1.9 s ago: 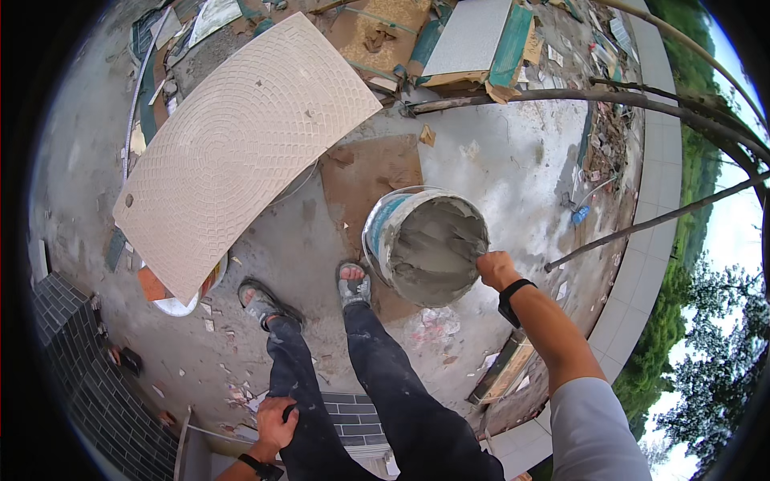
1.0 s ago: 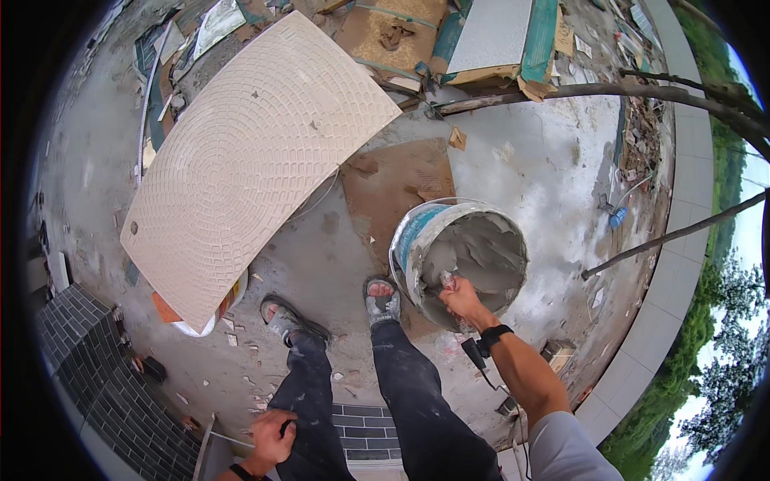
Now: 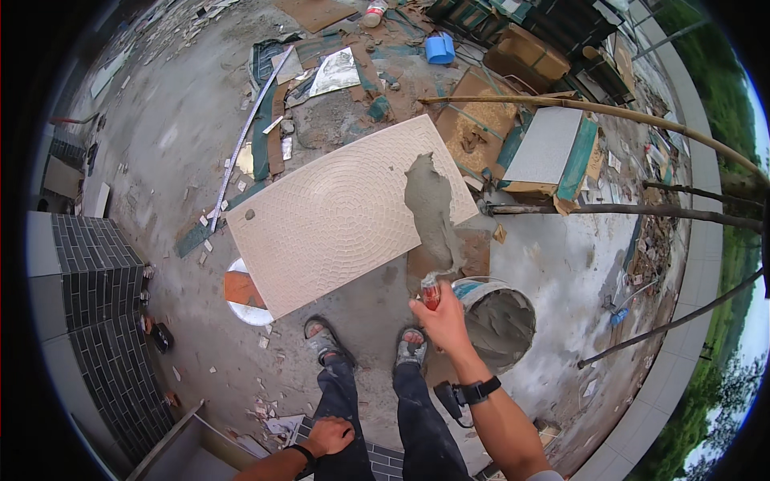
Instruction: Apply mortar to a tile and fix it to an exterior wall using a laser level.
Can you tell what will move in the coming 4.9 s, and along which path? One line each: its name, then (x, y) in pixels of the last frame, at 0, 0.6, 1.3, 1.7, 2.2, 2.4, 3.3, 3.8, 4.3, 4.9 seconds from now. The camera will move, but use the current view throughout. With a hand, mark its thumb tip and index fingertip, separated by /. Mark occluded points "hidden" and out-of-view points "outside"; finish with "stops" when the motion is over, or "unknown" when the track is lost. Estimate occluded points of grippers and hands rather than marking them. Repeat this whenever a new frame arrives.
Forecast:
metal trowel with red handle: (443, 247) (528, 302) (499, 343) (475, 336) (497, 336) (509, 341) (490, 334) (494, 312) (483, 326) (491, 356)
left hand: (352, 434)/(349, 431) (344, 427)/(342, 425) (335, 425)/(336, 422) (331, 420)/(332, 417) (340, 427)/(340, 425) (341, 425)/(340, 423) (343, 425)/(343, 423) (321, 418)/(322, 414) (326, 412)/(326, 409) (344, 406)/(341, 400)
right hand: (418, 301)/(434, 291) (532, 362)/(539, 355) (518, 360)/(517, 361) (470, 359)/(474, 358) (477, 377)/(483, 382) (488, 390)/(497, 394) (499, 390)/(511, 384) (499, 337)/(505, 337) (478, 356)/(483, 355) (491, 409)/(501, 400)

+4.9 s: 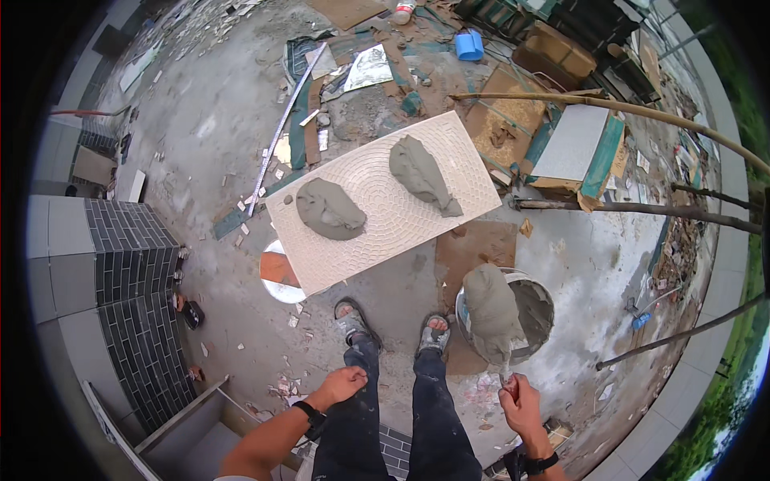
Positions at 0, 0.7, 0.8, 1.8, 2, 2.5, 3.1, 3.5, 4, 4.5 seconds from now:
metal trowel with red handle: (500, 337) (489, 344) (492, 346) (377, 348) stops
left hand: (365, 381)/(362, 376) (313, 351)/(315, 348) (308, 334)/(311, 332) (303, 297)/(309, 296) (307, 299)/(313, 298) (309, 307)/(313, 308) (304, 308)/(308, 308) (301, 305)/(303, 304) (300, 304)/(304, 303) (314, 304)/(320, 304)
right hand: (500, 392)/(510, 385) (468, 390)/(484, 389) (479, 390)/(496, 390) (240, 411)/(246, 400) (244, 427)/(246, 411) (250, 417)/(250, 402) (247, 422)/(249, 408) (240, 427)/(239, 415) (244, 422)/(246, 409) (289, 371)/(294, 371)

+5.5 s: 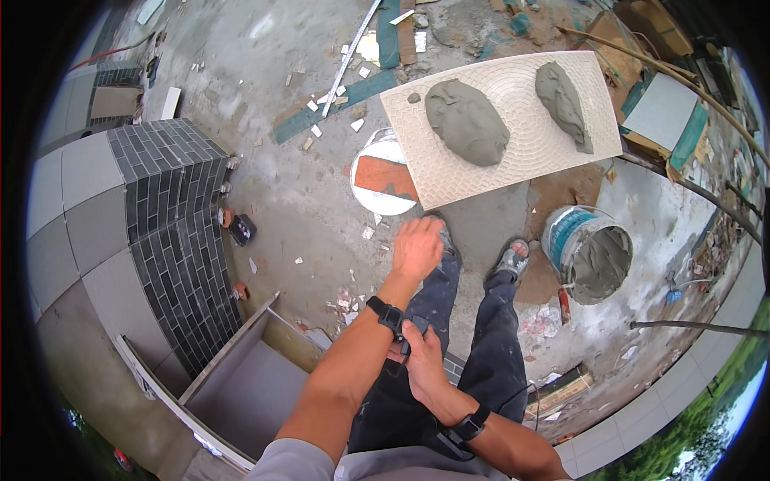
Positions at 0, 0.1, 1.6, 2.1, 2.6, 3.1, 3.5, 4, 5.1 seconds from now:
left hand: (428, 225)/(427, 217) (435, 224)/(434, 217) (520, 243)/(531, 230) (567, 312)/(584, 300) (571, 323)/(590, 322) (432, 201)/(443, 195) (414, 206)/(418, 200) (423, 204)/(429, 198) (481, 294)/(486, 288)
right hand: (409, 323)/(403, 321) (413, 322)/(405, 321) (412, 345)/(404, 338) (404, 371)/(390, 369) (396, 375)/(392, 369) (440, 344)/(423, 333) (410, 347)/(402, 335) (408, 353)/(409, 332) (571, 238)/(546, 229)

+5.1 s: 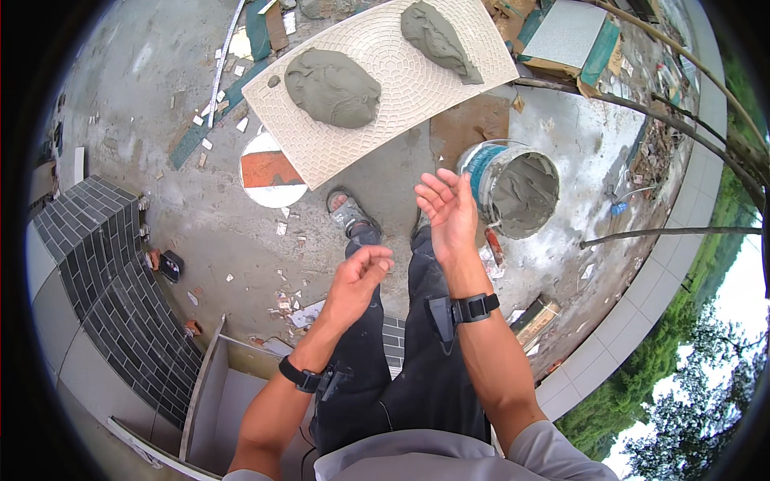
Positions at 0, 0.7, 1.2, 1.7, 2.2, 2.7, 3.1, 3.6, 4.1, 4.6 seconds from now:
metal trowel with red handle: (492, 224) (492, 224) (492, 224) (492, 224) (492, 222) (527, 210) (500, 192) (521, 219) (460, 94) (534, 209)
left hand: (383, 262)/(389, 254) (448, 325)/(445, 322) (449, 322)/(449, 324) (404, 281)/(408, 278) (366, 334)/(346, 308) (392, 322)/(346, 290) (387, 327)/(339, 299) (371, 305)/(350, 295) (386, 317)/(364, 295) (393, 337)/(363, 308)
right hand: (469, 175)/(440, 173) (456, 172)/(442, 170) (421, 191)/(428, 183) (440, 195)/(437, 188) (479, 252)/(489, 252) (550, 252)/(549, 251) (509, 219)/(513, 218) (537, 263)/(541, 264) (463, 166)/(472, 161) (550, 236)/(555, 236)

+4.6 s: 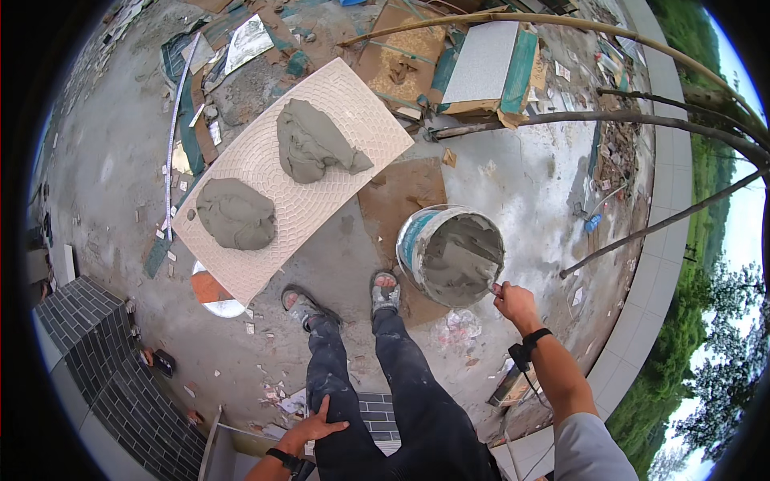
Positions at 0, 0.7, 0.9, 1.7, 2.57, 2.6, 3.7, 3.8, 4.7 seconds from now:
metal trowel with red handle: (478, 271) (472, 273) (480, 271) (325, 160) (323, 180) (335, 170) (243, 225) (271, 191) (367, 148)
left hand: (348, 425)/(323, 399) (296, 422)/(293, 402) (316, 422)/(315, 414) (236, 307)/(242, 303) (222, 295)/(244, 287) (222, 295)/(244, 287) (268, 360)/(277, 359) (264, 363)/(273, 362) (296, 326)/(303, 323)
right hand: (499, 295)/(506, 294) (491, 308)/(496, 306) (500, 322)/(506, 313) (354, 175)/(350, 195) (347, 219)/(368, 214) (353, 211)/(375, 210) (278, 254)/(297, 243) (305, 224)/(325, 213) (384, 176)/(395, 193)

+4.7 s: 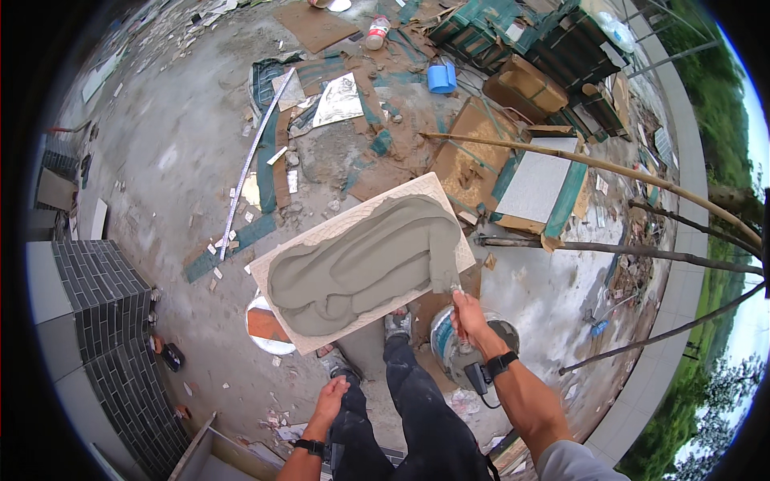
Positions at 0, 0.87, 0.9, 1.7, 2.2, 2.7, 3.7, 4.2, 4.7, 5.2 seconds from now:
metal trowel with red handle: (445, 267) (442, 292) (447, 290) (490, 284) (469, 215) (441, 195) (351, 220) (251, 257) (259, 279) (276, 302)
left hand: (343, 381)/(346, 378) (310, 428)/(313, 426) (307, 431)/(310, 431) (382, 399)/(381, 395) (350, 396)/(349, 394) (361, 411)/(360, 407) (280, 407)/(282, 399) (291, 440)/(292, 437) (308, 429)/(310, 426) (306, 427)/(310, 424)
right hand: (452, 291)/(455, 303) (456, 321)/(470, 314) (463, 318)/(477, 312) (504, 310)/(509, 319) (492, 235)/(499, 244) (475, 199)/(488, 203) (380, 234)/(388, 255) (267, 260)/(281, 276) (273, 296)/(290, 310) (288, 326)/(309, 322)

